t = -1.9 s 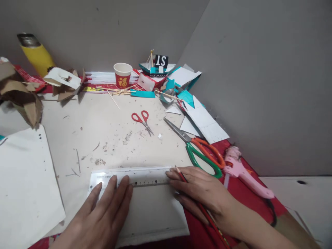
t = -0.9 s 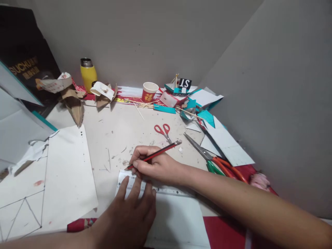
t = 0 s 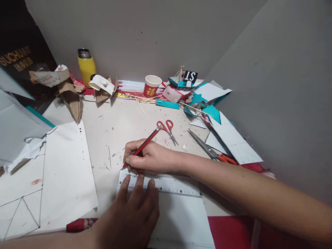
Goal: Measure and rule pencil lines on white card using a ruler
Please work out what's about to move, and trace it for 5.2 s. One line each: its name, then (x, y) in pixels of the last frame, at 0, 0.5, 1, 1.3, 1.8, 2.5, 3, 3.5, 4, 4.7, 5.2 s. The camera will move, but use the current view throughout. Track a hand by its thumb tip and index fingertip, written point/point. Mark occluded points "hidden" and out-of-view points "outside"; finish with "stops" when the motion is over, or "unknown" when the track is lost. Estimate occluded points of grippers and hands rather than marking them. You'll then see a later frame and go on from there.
red and black pencil: (142, 147) (134, 142) (141, 145) (144, 146) (152, 149) (171, 153) (185, 160) (200, 164) (220, 169) (245, 175) (264, 205)
white card sheet: (162, 211) (162, 208) (161, 208) (160, 208) (161, 207) (160, 206) stops
left hand: (152, 222)/(157, 196) (155, 229)/(158, 195) (154, 237)/(159, 195) (146, 232)/(157, 195) (154, 228)/(158, 196) outside/(156, 194) outside/(158, 195) outside/(159, 195) outside/(158, 194) outside/(158, 195) (149, 248)/(157, 198)
right hand: (127, 163)/(129, 166) (130, 163)/(133, 164) (137, 165)/(141, 166) (140, 166)/(145, 167) (148, 167)/(154, 169) (162, 169)/(168, 173) (172, 173)/(180, 176) (185, 178)/(193, 180) (198, 178)/(208, 182) (213, 179)/(221, 188) (224, 182)/(208, 177)

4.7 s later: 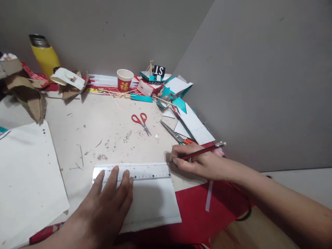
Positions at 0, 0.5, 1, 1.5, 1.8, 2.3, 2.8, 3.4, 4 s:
clear plastic ruler: (132, 172) (132, 176) (135, 190) (135, 191) (134, 196) (133, 203) (130, 188) (130, 187) (124, 174)
red and black pencil: (196, 154) (208, 174) (189, 186) (191, 192) (190, 190) (190, 200) (185, 193) (181, 185) (168, 178)
white card sheet: (135, 194) (134, 194) (134, 196) (132, 202) (133, 207) (134, 215) (134, 195) (134, 195) (132, 192)
left hand: (134, 241)/(133, 185) (127, 234)/(133, 188) (126, 228)/(135, 200) (111, 188)/(110, 167) (111, 191)/(106, 178) (107, 195)/(104, 192) (123, 219)/(126, 196) (130, 222)/(127, 196) (124, 213)/(125, 190)
right hand: (175, 161)/(181, 167) (182, 162)/(172, 161) (169, 187)/(164, 163) (171, 190)/(166, 164) (170, 190)/(166, 164) (171, 195)/(165, 175) (168, 185)/(162, 174) (167, 182)/(159, 170) (157, 173)/(145, 167)

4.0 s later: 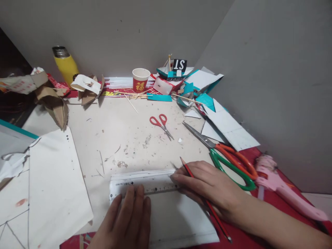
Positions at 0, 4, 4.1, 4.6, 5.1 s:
clear plastic ruler: (146, 184) (154, 189) (155, 189) (154, 180) (152, 178)
red and black pencil: (203, 196) (211, 185) (225, 198) (222, 199) (220, 197)
right hand: (186, 187)/(172, 179) (186, 185)/(177, 170) (197, 194)/(187, 171) (199, 191)/(189, 171) (200, 185)/(191, 175)

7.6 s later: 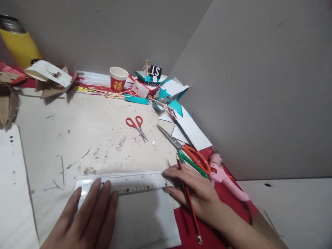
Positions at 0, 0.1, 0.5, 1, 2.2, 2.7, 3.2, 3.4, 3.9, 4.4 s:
red and black pencil: (188, 197) (189, 197) (187, 190) (186, 190) (188, 195) (189, 196) (234, 203) (196, 166) (183, 174) (176, 205)
right hand: (169, 188)/(166, 177) (170, 188)/(166, 177) (171, 187)/(165, 178) (171, 189)/(165, 179) (171, 187)/(167, 178) (171, 186)/(166, 177) (190, 183)/(158, 180) (160, 158)/(140, 165) (150, 163)/(141, 158) (157, 192)/(147, 181)

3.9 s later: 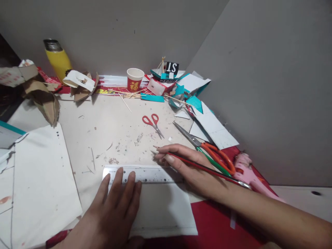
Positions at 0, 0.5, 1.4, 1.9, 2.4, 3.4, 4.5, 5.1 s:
red and black pencil: (200, 167) (193, 195) (191, 188) (141, 144) (129, 146) (127, 144) (155, 157) (183, 158)
left hand: (146, 233)/(141, 186) (147, 234)/(141, 186) (140, 214)/(141, 186) (146, 224)/(140, 185) (137, 209)/(140, 185) (146, 234)/(141, 187) stops
right hand: (167, 156)/(158, 152) (173, 183)/(164, 172) (176, 178)/(162, 168) (115, 157)/(116, 165) (107, 161)/(112, 168) (110, 162)/(124, 164) (136, 166)/(150, 166) (157, 167)/(170, 174)

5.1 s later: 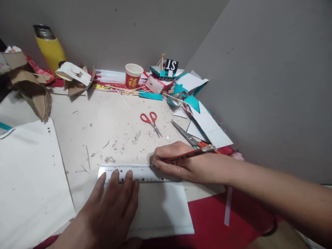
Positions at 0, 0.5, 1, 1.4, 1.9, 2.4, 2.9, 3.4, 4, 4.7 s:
clear plastic ruler: (140, 174) (139, 174) (140, 174) (139, 179) (141, 185) (147, 196) (142, 205) (148, 236) (102, 196) hidden
red and black pencil: (183, 156) (206, 163) (228, 167) (244, 193) (202, 195) (204, 194) (205, 197) (209, 209) (214, 219) (200, 159)
white card sheet: (142, 199) (142, 199) (142, 198) (141, 198) (142, 200) (145, 202) (145, 218) (144, 243) (91, 199) (123, 129)
left hand: (143, 233)/(138, 186) (143, 233)/(138, 185) (143, 232)/(138, 184) (142, 234)/(137, 188) (139, 233)/(139, 199) (134, 216)/(140, 191) (121, 196)/(111, 175) (124, 226)/(108, 209) (62, 139)/(63, 137) (20, 96)/(69, 103)
right hand: (155, 166)/(169, 173) (173, 167)/(182, 175) (190, 166)/(193, 173) (204, 172)/(192, 168) (182, 189)/(178, 169) (182, 187)/(179, 168) (183, 188)/(179, 171) (184, 200)/(179, 176) (185, 200)/(176, 184) (158, 149)/(156, 136)

